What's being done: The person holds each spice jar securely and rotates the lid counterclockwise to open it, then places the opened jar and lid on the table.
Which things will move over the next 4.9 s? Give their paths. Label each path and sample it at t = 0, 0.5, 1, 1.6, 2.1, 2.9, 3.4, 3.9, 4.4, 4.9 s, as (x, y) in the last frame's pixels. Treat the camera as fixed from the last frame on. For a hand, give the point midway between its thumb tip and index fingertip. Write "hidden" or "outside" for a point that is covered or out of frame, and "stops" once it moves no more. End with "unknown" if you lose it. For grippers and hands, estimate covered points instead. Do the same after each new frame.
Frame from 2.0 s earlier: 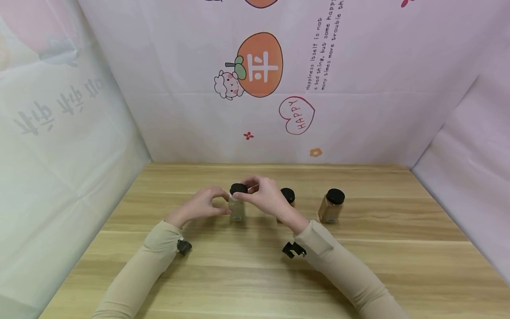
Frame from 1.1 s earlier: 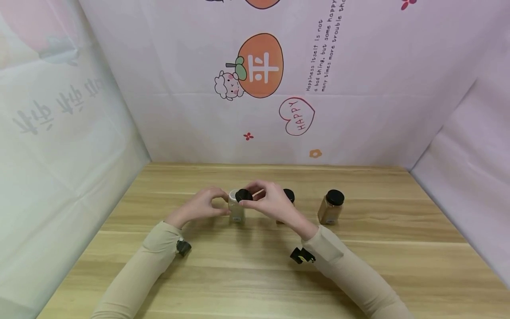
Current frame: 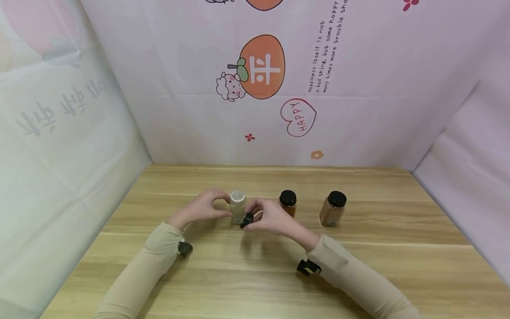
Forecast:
black jar lid with white liner: (247, 221) (244, 230) (244, 237) (240, 242) (237, 248) stops
left hand: (237, 209) (236, 209) (237, 210) (237, 209) (237, 209) (237, 209) (234, 209) (233, 217) (255, 226) (272, 212)
right hand: (250, 222) (249, 231) (247, 239) (243, 245) (242, 250) (242, 253) (247, 245) (263, 230) (284, 222) (301, 209)

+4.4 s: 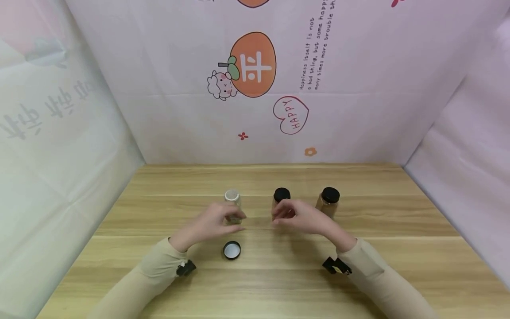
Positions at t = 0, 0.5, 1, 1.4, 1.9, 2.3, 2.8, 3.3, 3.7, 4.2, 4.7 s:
left hand: (249, 225) (266, 210) (274, 202) (279, 203) stops
right hand: (279, 220) (295, 207) (300, 193) (294, 191) (290, 192) stops

